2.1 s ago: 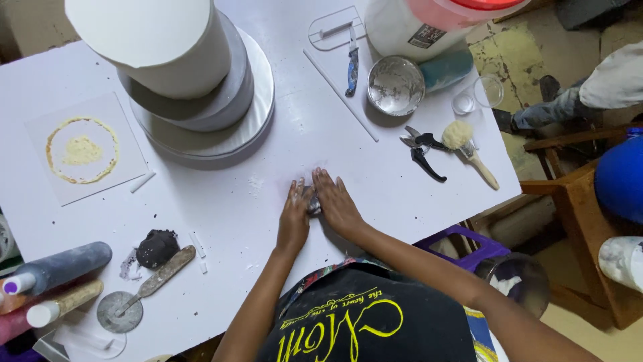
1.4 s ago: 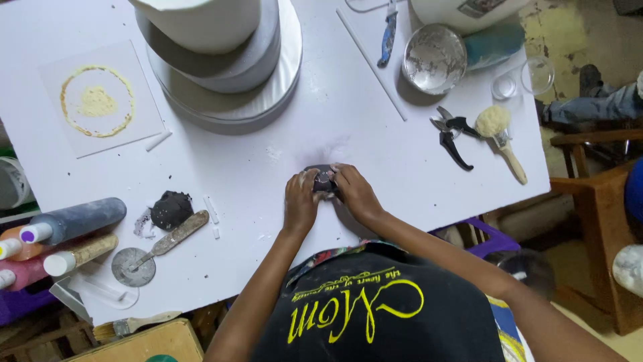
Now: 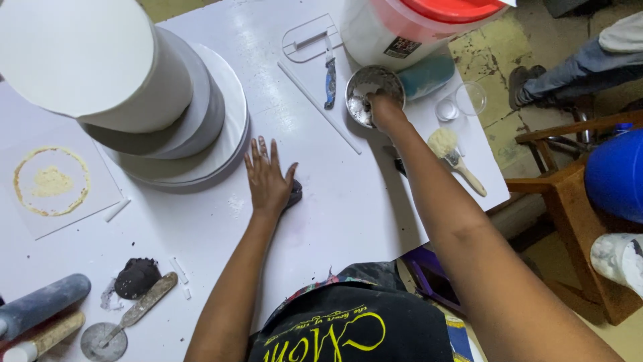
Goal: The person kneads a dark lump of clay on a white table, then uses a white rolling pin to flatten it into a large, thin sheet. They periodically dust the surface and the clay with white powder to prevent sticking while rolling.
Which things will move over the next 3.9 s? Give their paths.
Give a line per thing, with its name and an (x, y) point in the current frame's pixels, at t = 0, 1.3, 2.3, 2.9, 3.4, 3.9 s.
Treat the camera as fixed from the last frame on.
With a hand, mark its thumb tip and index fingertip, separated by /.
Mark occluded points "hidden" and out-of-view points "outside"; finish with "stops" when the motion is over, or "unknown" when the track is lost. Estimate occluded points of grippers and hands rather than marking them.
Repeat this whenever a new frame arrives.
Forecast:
dark kneaded clay piece: (291, 193) (364, 198) (365, 200) (309, 215) (289, 238) (310, 229)
left hand: (299, 162)/(273, 140) (276, 212)/(265, 190) (340, 241)/(343, 213) (319, 216)/(301, 188) (331, 243)/(319, 218) (296, 249)/(273, 234)
right hand: (376, 113)/(367, 96) (366, 215)/(370, 181) (370, 217)/(370, 182) (336, 184)/(331, 175) (382, 114)/(371, 104) (327, 194)/(314, 189)

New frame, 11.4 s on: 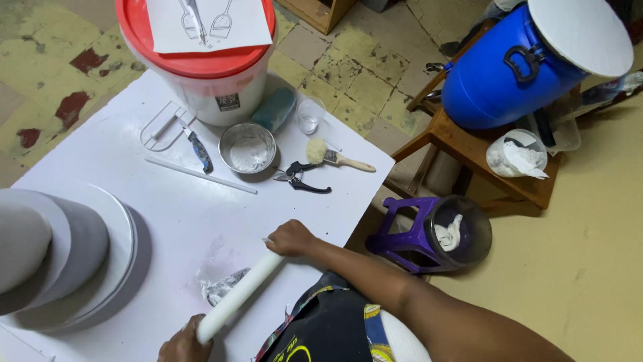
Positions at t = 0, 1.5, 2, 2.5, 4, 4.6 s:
white rolling pin: (239, 294) (227, 308) (212, 302) (209, 295) (353, 249) (258, 296)
left hand: (205, 336)/(203, 324) (219, 336)/(212, 321) (126, 333)/(128, 350) (132, 323)/(133, 343) (313, 282)/(309, 262) (217, 361)/(202, 342)
right hand: (267, 241)/(285, 246) (262, 237)/(266, 234) (246, 230)/(253, 225) (240, 222)/(251, 223) (329, 268)/(317, 258) (426, 208)/(409, 185)

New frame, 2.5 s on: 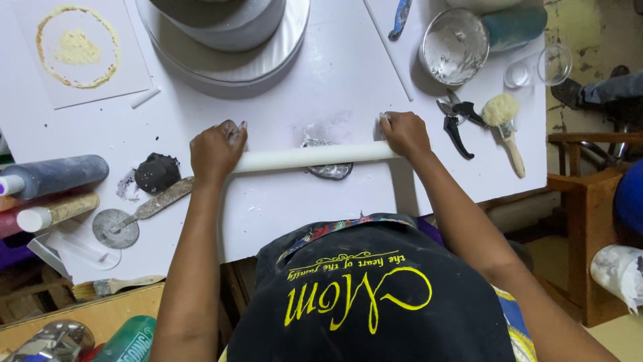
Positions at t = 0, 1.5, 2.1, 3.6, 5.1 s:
white rolling pin: (311, 157) (482, 239) (347, 193) (323, 176) (321, 178)
left hand: (248, 126)/(234, 141) (417, 229)/(429, 212) (285, 213)/(287, 190) (260, 172)/(242, 156) (252, 189)/(243, 185)
right hand: (382, 118)/(385, 127) (436, 229)/(436, 214) (536, 251)/(542, 219) (391, 139)/(393, 114) (385, 154)/(391, 149)

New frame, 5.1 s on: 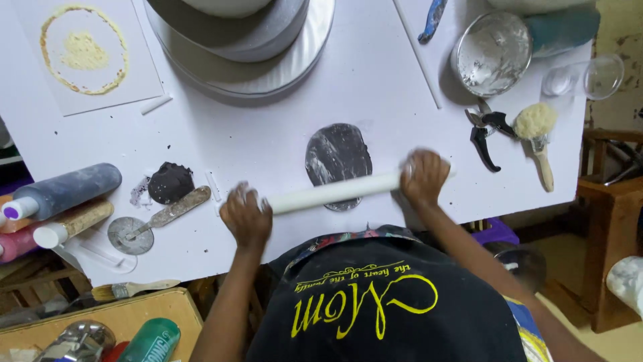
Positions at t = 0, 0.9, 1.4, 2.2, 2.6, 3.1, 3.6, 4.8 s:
dark kneaded clay piece: (339, 163) (339, 163) (339, 163) (336, 159) (361, 170) (338, 175) (277, 189) (360, 147)
white rolling pin: (336, 191) (331, 153) (350, 194) (232, 199) (241, 200) stops
left hand: (264, 199)/(254, 193) (250, 155)/(227, 131) (295, 227)/(277, 206) (258, 255)/(228, 253) (362, 179)/(365, 168) (337, 198)/(334, 183) (271, 216)/(273, 214) (309, 195)/(305, 187)
right hand: (404, 165)/(410, 158) (392, 87)/(397, 57) (403, 186)/(407, 165) (331, 134)/(336, 121) (409, 110)/(407, 114) (453, 58)/(461, 51) (328, 167)/(334, 125) (317, 200)/(304, 178)

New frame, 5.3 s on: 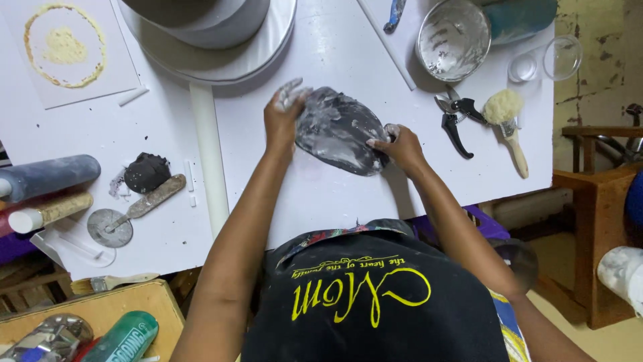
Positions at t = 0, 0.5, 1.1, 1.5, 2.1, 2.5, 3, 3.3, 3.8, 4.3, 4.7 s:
dark kneaded clay piece: (340, 132) (373, 156) (305, 160) (340, 159) (317, 167) (323, 164) (395, 167) (369, 111) (324, 170) (320, 177) (319, 177)
white rolling pin: (211, 176) (211, 176) (211, 176) (211, 176) (211, 176) (211, 176) (211, 176) (211, 176) (211, 176) (213, 197) (229, 196)
left hand: (312, 95)/(299, 80) (359, 192)/(359, 191) (284, 165)/(274, 158) (312, 185)/(300, 180) (277, 201)/(269, 192) (295, 171)/(267, 146) (375, 144)/(376, 134) (342, 77)/(342, 72) (281, 184)/(272, 179) (232, 180)/(198, 172) (246, 205)/(231, 187)
right hand: (371, 144)/(385, 139) (383, 200)/(384, 200) (346, 155)/(346, 139) (323, 183)/(331, 154) (342, 174)/(350, 144) (360, 151)/(370, 128) (425, 178)/(429, 176) (409, 130)/(409, 131) (373, 161)/(376, 150) (281, 207)/(268, 178) (381, 152)/(396, 123)

